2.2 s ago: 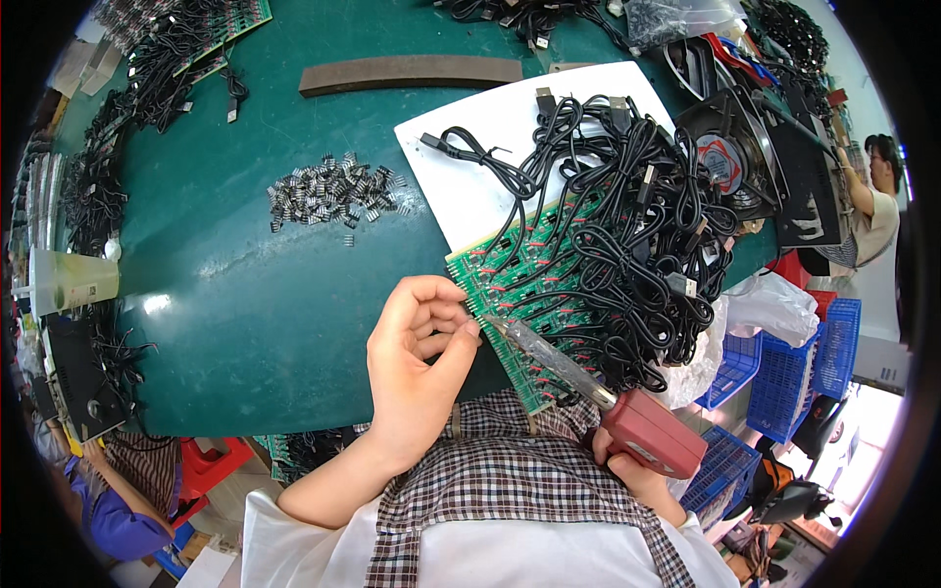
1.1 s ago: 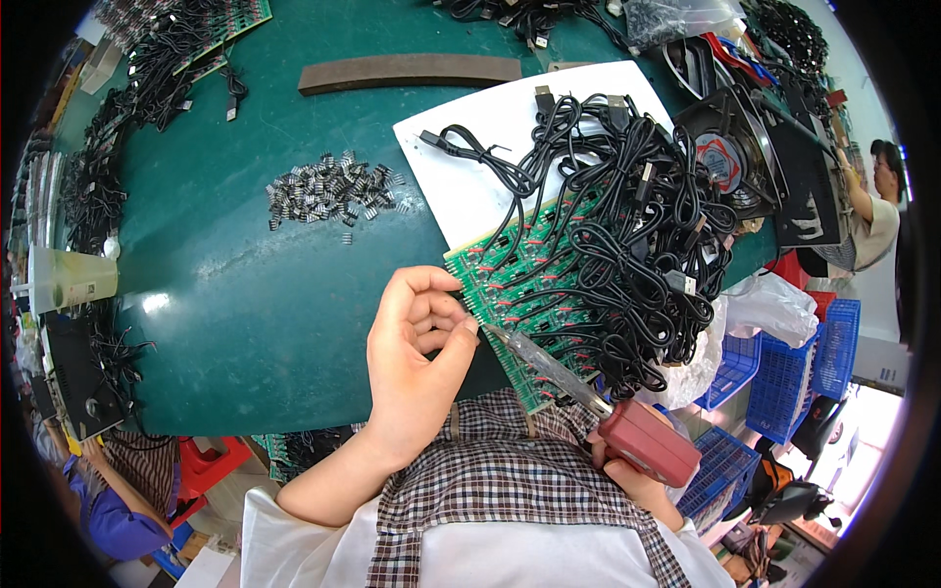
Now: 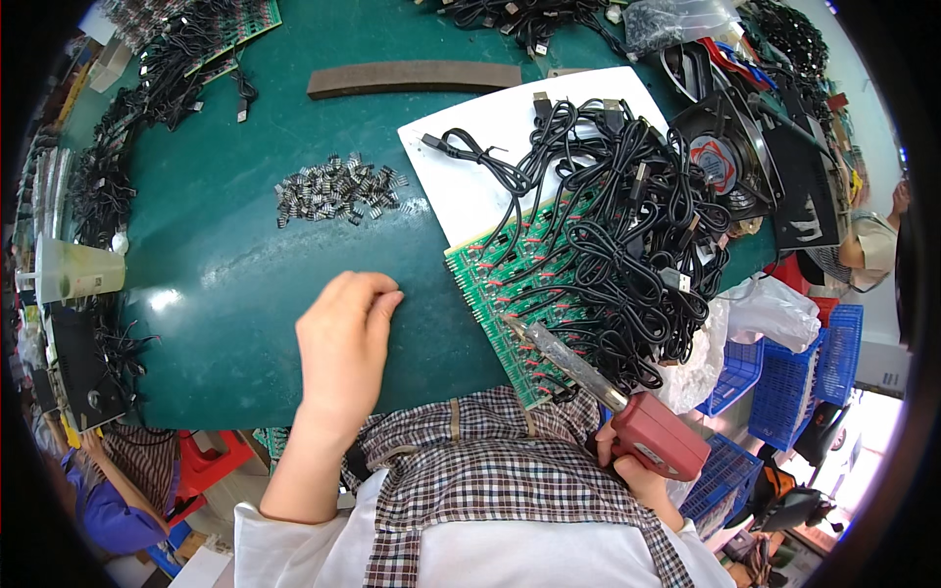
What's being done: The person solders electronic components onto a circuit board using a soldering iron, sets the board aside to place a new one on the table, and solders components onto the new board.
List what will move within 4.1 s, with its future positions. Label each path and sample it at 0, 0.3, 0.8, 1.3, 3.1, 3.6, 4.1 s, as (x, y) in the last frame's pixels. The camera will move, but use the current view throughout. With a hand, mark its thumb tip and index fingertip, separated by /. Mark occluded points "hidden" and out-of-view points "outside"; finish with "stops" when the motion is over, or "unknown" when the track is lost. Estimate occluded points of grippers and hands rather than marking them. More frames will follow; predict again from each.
small metal-pinned connector: (400, 293) (400, 307) (411, 311) (408, 331) (485, 328) stops
left hand: (391, 297)/(386, 288) (381, 309)/(385, 288) (400, 325)/(404, 312) (394, 340)/(397, 327) (476, 330)/(458, 312) stops

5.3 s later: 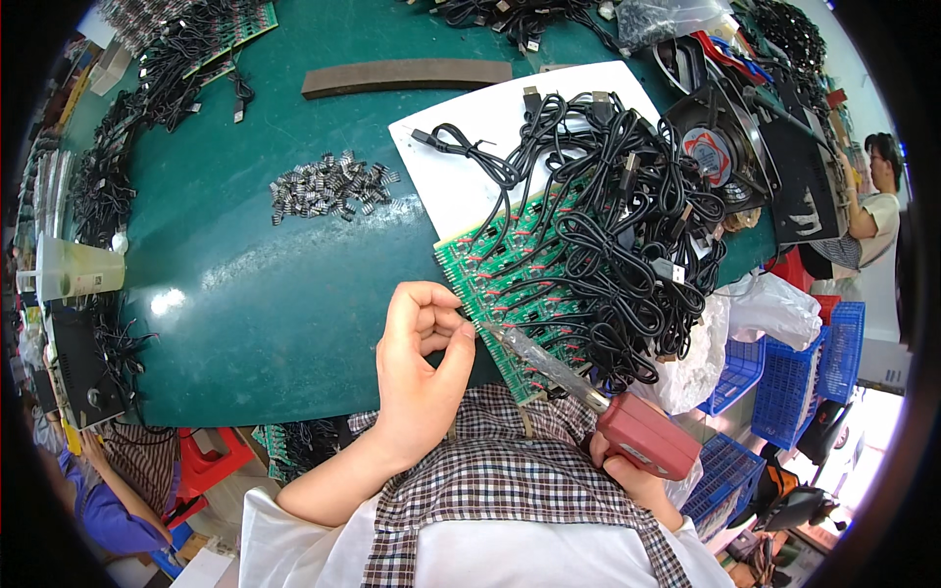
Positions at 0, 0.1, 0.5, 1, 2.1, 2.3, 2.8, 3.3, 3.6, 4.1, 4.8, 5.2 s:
red soldering gun: (623, 420) (622, 421) (632, 419) (640, 420) (633, 425) (627, 426) (623, 417) (620, 424) (623, 425) (625, 431) (638, 432) (630, 434)
small metal-pinned connector: hidden hidden hidden (353, 213) (485, 339) (485, 338) (486, 337) (485, 339) (485, 339) (486, 336) hidden hidden
small metal-pinned connector: hidden hidden hidden hidden hidden hidden hidden hidden hidden hidden (367, 201) (409, 286)
left hand: (467, 328)/(451, 303) (467, 328)/(452, 302) (430, 311)/(417, 277) (346, 221)/(336, 204) (478, 337)/(463, 323) (477, 337)/(458, 321) (478, 338)/(461, 317) (477, 339)/(459, 317) (478, 338)/(461, 319) (476, 337)/(461, 316) (357, 214)/(348, 202) (398, 289)/(402, 274)
right hand: (593, 467)/(600, 415) (593, 467)/(602, 411) (590, 466)/(601, 415) (620, 467)/(619, 405) (605, 474)/(611, 409) (604, 474)/(596, 423) (598, 469)/(605, 406) (589, 470)/(589, 429) (588, 467)/(593, 431) (592, 471)/(600, 429) (616, 474)/(610, 427) (595, 475)/(605, 427)

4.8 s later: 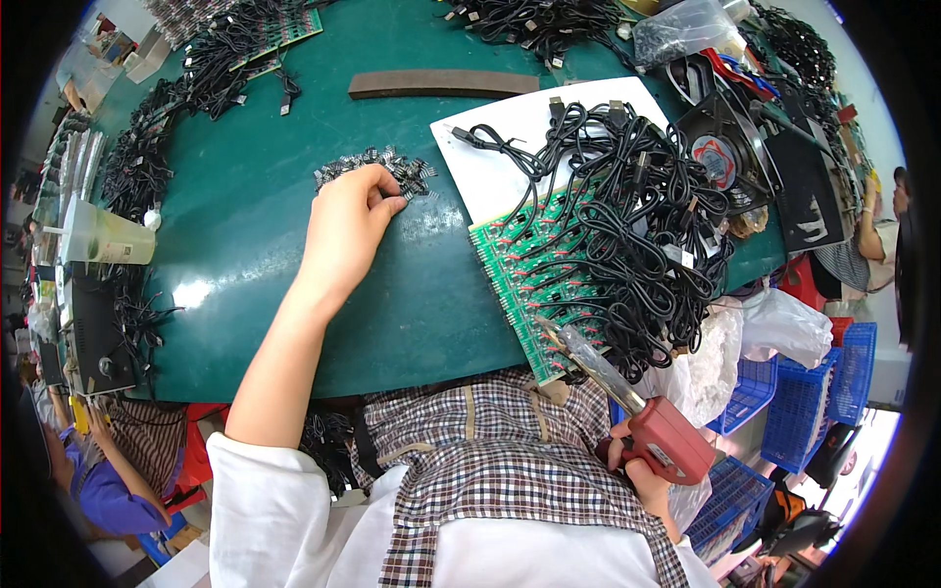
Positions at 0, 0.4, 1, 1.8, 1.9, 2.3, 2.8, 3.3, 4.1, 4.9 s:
small metal-pinned connector: (403, 196) (440, 273) (511, 335) (514, 334) (515, 334) (515, 337) hidden hidden hidden hidden
small metal-pinned connector: hidden hidden hidden hidden hidden hidden hidden (434, 196) (521, 346) (522, 349)
left hand: (394, 208)/(385, 196) (430, 274)/(434, 261) (503, 337)/(493, 313) (508, 337)/(491, 325) (509, 337)/(490, 326) (510, 338)/(491, 327) (489, 331)/(478, 317) (424, 201)/(422, 187) (511, 351)/(503, 327) (516, 347)/(502, 327)
right hand: (630, 463)/(623, 421) (608, 469)/(618, 424) (636, 460)/(632, 401) (628, 458)/(619, 423) (628, 460)/(618, 426) (618, 471)/(619, 425) (611, 476)/(618, 426) (636, 475)/(639, 415) (624, 477)/(628, 417) (614, 474)/(620, 429)

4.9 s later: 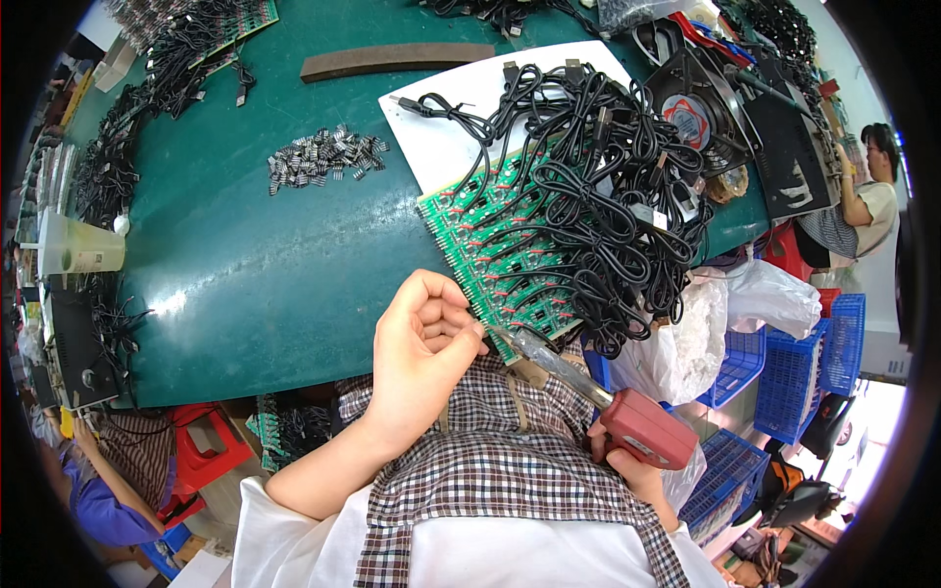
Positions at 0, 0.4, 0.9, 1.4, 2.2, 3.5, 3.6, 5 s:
small metal-pinned connector: hidden hidden (352, 166) (365, 254) (360, 255) (490, 339) (490, 339) hidden
small metal-pinned connector: hidden hidden hidden (373, 259) (373, 259) (373, 259) (373, 259) (429, 313)
left hand: (478, 325)/(461, 304) (388, 217)/(370, 184) (342, 172)/(338, 161) (354, 272)/(355, 246) (356, 265)/(355, 249) (486, 341)/(479, 330) (485, 341)/(478, 331) (413, 315)/(418, 300)
right hand: (598, 456)/(602, 408) (600, 460)/(605, 407) (614, 459)/(608, 421) (619, 460)/(613, 410) (622, 461)/(615, 410) (592, 463)/(603, 409) (589, 463)/(602, 411) (618, 463)/(612, 423)

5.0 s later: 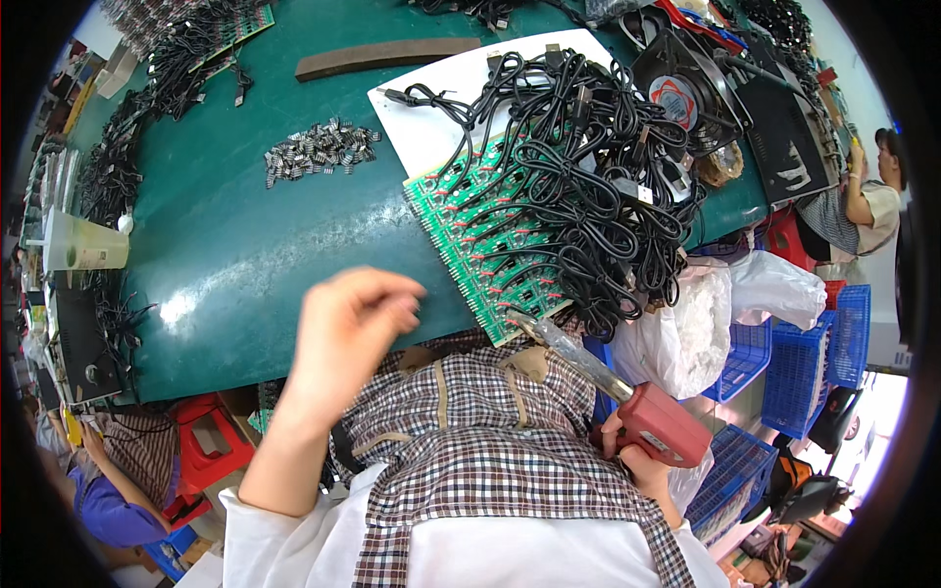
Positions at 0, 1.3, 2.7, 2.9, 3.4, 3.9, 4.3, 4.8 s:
red soldering gun: (643, 409) (650, 412) (624, 415) (622, 418) (629, 423) (707, 411) (736, 350) (680, 145)
green circuit board with black cables: (503, 222) (503, 222) (503, 222) (503, 222) (503, 222) (502, 224) (486, 237) (490, 234)
small metal-pinned connector: (419, 298) (487, 353) (491, 340) (491, 341) hidden hidden hidden hidden
left hand: (403, 301)/(408, 286) (474, 350)/(475, 338) (481, 341)/(467, 330) (479, 341)/(466, 331) (451, 322)/(442, 302) (455, 251)/(397, 189) (437, 267)/(393, 205) (419, 222)/(385, 189)
right hand: (616, 454)/(611, 413) (624, 462)/(629, 396) (599, 461)/(605, 400) (595, 463)/(608, 402) (599, 462)/(614, 412) (670, 456)/(687, 384) (684, 409)/(700, 310) (706, 180)/(643, 130)

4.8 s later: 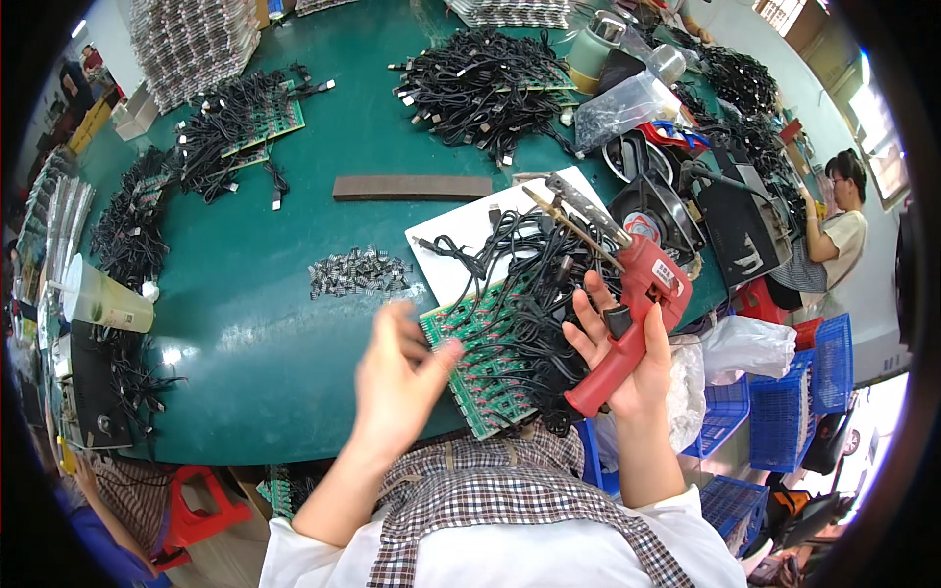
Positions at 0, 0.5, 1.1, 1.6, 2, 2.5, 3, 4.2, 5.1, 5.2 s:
red soldering gun: (641, 279) (651, 286) (660, 287) (659, 287) (663, 279) (577, 260) (574, 259) (728, 347) (678, 386) (680, 392)
green circuit board with black cables: (497, 347) (497, 347) (497, 331) (494, 345) (494, 345) (494, 345) (494, 345) (370, 410) hidden hidden
left hand: (449, 342)/(420, 314) (525, 240)/(518, 231) (505, 255)/(497, 237) (488, 237)/(477, 235) (399, 296)/(378, 266) (445, 302)/(403, 275) (470, 303)/(421, 267) (312, 342)/(406, 309) (390, 300)/(377, 291) (386, 294)/(376, 290)
right hand: (658, 306)/(615, 267) (667, 313)/(631, 272) (671, 316)/(646, 274) (668, 318)/(643, 278) (678, 310)/(632, 266) (597, 281)/(553, 247) (597, 279)/(549, 249) (745, 370)/(716, 335) (678, 421)/(656, 386) (674, 431)/(656, 389)

